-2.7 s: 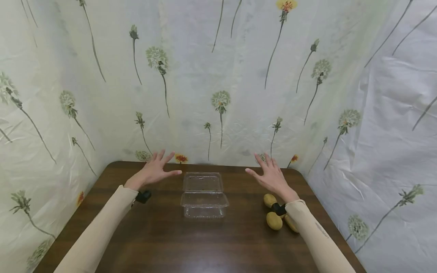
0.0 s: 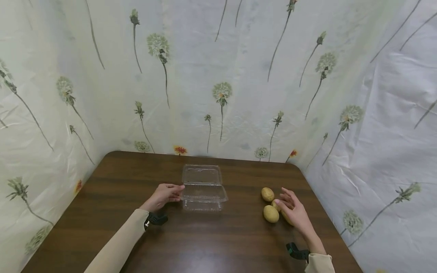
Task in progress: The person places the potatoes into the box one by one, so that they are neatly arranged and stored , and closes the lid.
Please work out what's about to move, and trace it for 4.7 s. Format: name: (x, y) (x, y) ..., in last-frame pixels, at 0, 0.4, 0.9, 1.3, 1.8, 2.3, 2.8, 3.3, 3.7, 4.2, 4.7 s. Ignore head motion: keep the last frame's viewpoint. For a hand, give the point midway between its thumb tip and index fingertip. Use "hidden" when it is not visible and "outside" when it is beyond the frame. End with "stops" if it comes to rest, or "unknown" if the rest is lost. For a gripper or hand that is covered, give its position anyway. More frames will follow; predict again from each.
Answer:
right hand: (286, 191) (284, 192) (283, 193) (281, 194) (281, 197) (280, 201) (276, 206) (273, 207) stops

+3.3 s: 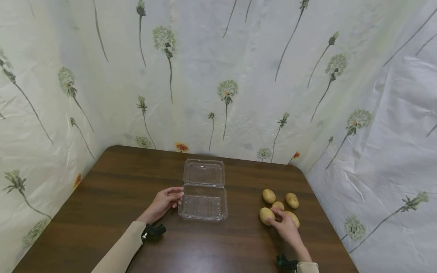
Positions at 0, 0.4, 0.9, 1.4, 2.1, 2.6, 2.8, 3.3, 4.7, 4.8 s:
smooth oval yellow potato: (267, 216) (266, 216) (267, 217) (267, 215) (268, 208) (268, 204) (267, 203) (264, 199) (247, 184) (247, 185)
right hand: (274, 210) (274, 211) (274, 211) (274, 210) (274, 203) (275, 199) (275, 198) (271, 194) (254, 181) (254, 181)

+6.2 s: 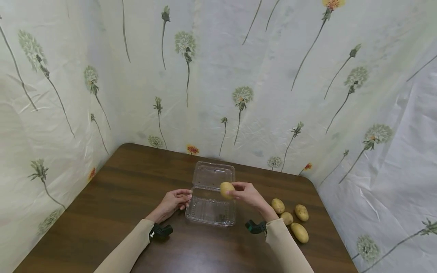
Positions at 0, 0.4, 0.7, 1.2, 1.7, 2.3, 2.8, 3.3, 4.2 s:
smooth oval yellow potato: (227, 190) (219, 191) (212, 194) (206, 196) (203, 198) (202, 198) (200, 199) stops
right hand: (236, 187) (228, 188) (221, 190) (213, 192) (211, 195) stops

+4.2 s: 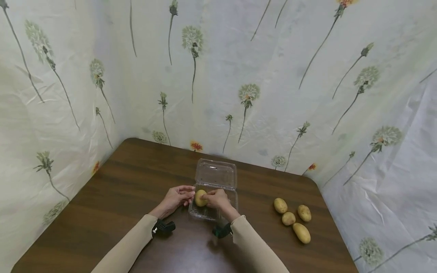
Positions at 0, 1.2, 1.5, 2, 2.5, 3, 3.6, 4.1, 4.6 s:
right hand: (212, 195) (212, 195) (213, 195) (213, 194) (213, 193) (214, 191) (214, 189) (217, 184) (227, 186)

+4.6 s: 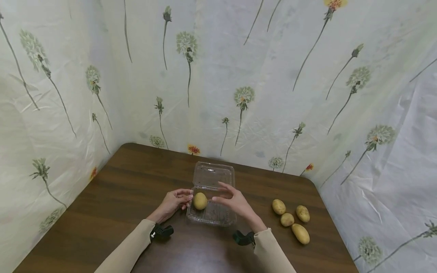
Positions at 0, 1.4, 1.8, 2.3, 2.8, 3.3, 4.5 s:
right hand: (224, 188) (266, 190) (282, 190) (291, 194) (292, 198) (288, 199) (284, 201)

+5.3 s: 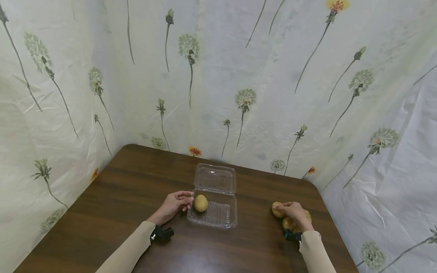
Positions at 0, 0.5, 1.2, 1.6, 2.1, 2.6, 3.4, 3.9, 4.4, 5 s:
speckled yellow potato: (278, 209) (278, 209) (279, 207) (279, 205) (276, 202) (270, 201) (261, 199) (254, 195) (246, 192) (229, 195)
right hand: (284, 204) (283, 205) (284, 202) (285, 199) (282, 197) (277, 196) (268, 194) (261, 190) (253, 187) (236, 189)

